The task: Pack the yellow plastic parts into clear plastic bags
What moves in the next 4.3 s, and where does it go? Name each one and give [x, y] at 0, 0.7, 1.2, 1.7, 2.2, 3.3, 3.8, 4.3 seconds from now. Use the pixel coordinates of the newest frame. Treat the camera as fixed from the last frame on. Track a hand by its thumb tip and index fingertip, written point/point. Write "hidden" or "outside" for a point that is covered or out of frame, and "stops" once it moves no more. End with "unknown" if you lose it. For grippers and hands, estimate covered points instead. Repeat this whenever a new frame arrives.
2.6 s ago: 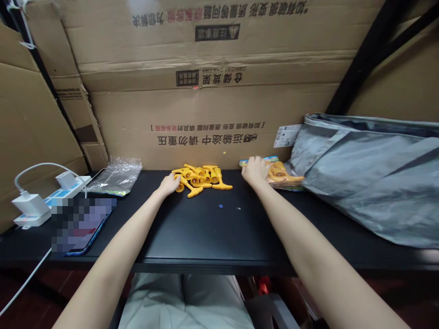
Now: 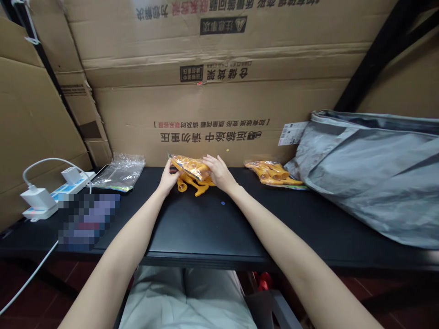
clear plastic bag with colorful header: [191, 168] [198, 170] [198, 169] [196, 171] [193, 170] [194, 167] [194, 159] [192, 151]
left hand: [182, 170]/[177, 157] [187, 174]/[184, 156] [189, 176]/[186, 157] [179, 171]/[184, 166] [175, 167]/[178, 161] [182, 162]/[180, 164] [185, 153]/[183, 155] [184, 144]/[183, 148]
right hand: [210, 169]/[200, 162] [215, 172]/[211, 159] [206, 180]/[208, 159] [202, 185]/[202, 163] [194, 185]/[191, 165] [201, 176]/[195, 168] [202, 151]/[200, 157] [197, 139]/[203, 152]

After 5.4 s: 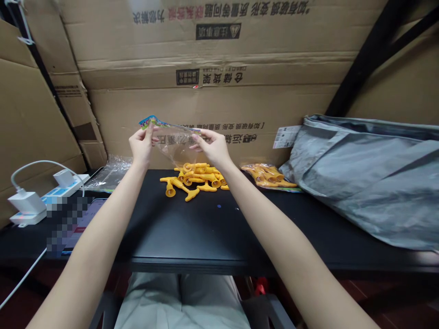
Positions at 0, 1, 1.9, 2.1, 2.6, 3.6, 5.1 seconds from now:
clear plastic bag with colorful header: [173, 140] [177, 163] [186, 172] [183, 175] [180, 176] [178, 185] [176, 172]
left hand: [152, 122]/[157, 129] [163, 165]/[161, 165] [170, 167]/[170, 174] [169, 165]/[165, 173] [164, 163]/[162, 171] [157, 162]/[157, 175] [156, 162]/[153, 175]
right hand: [192, 135]/[189, 130] [195, 174]/[184, 168] [204, 158]/[207, 165] [199, 162]/[201, 164] [196, 165]/[195, 163] [195, 166]/[196, 169] [194, 166]/[196, 173]

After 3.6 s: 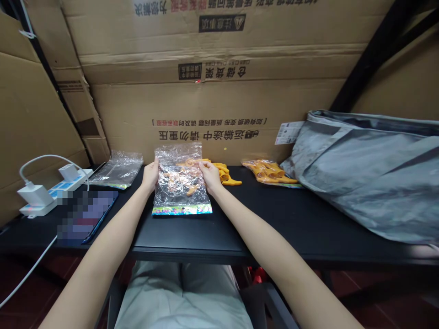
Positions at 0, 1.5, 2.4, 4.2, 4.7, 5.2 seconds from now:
clear plastic bag with colorful header: [180, 179] [178, 166] [187, 167] [122, 167] stops
left hand: [160, 157]/[159, 170] [159, 158]/[156, 170] [176, 169]/[170, 156] [126, 186]/[124, 183] [142, 175]/[143, 169] [183, 176]/[175, 171]
right hand: [197, 161]/[198, 164] [196, 161]/[198, 168] [199, 163]/[201, 170] [186, 187]/[182, 186] [186, 186]/[183, 188] [214, 157]/[210, 155]

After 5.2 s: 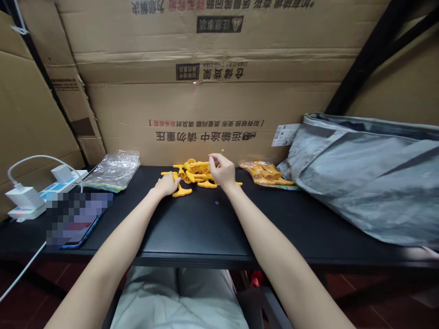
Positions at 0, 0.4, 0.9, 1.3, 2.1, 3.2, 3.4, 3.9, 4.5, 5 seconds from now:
clear plastic bag with colorful header: [267, 175] [266, 174] [262, 172] [256, 175] [250, 171] [219, 171] [222, 171] [218, 171] [213, 167] [215, 166]
left hand: [180, 177]/[172, 172] [190, 185]/[181, 168] [188, 191]/[186, 181] [186, 189]/[184, 177] [186, 187]/[185, 175] [192, 176]/[200, 171] [196, 173]/[200, 169] [204, 191]/[206, 172] [217, 180]/[224, 167] [208, 166]/[210, 169]
right hand: [211, 158]/[207, 157] [245, 167]/[256, 161] [247, 178]/[252, 171] [247, 184]/[250, 173] [247, 170]/[250, 170] [225, 183]/[223, 164] [230, 185]/[228, 168] [229, 182]/[220, 170] [220, 174]/[216, 160] [221, 173]/[222, 160]

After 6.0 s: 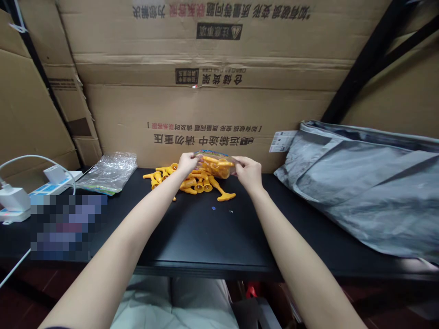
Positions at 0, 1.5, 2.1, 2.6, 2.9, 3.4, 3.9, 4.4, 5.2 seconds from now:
clear plastic bag with colorful header: [217, 164] [179, 167] [183, 180] [178, 187] [178, 190] [179, 194] [179, 197] [179, 213] [186, 199]
left hand: [203, 156]/[202, 158] [162, 159]/[161, 165] [169, 186]/[175, 174] [168, 174]/[163, 176] [167, 170]/[165, 175] [167, 169]/[166, 175] [165, 168]/[161, 176] [165, 174]/[163, 177] [170, 171]/[166, 165]
right hand: [234, 160]/[228, 159] [194, 173]/[191, 185] [199, 167]/[203, 169] [196, 174]/[200, 177] [196, 174]/[200, 177] [201, 168]/[204, 176] [198, 170]/[199, 177] [195, 176]/[197, 180] unknown

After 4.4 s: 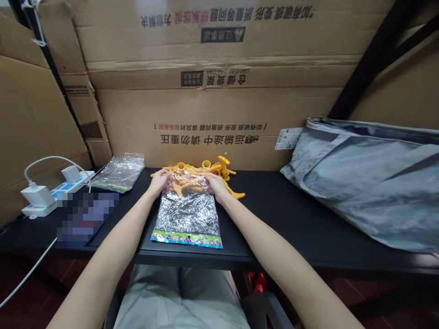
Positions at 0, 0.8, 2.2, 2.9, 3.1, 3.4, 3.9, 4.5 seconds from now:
clear plastic bag with colorful header: [187, 208] [194, 196] [126, 155] [127, 167] [127, 170] [120, 172] stops
left hand: [173, 173]/[171, 176] [178, 170]/[173, 164] [117, 173]/[132, 164] unknown

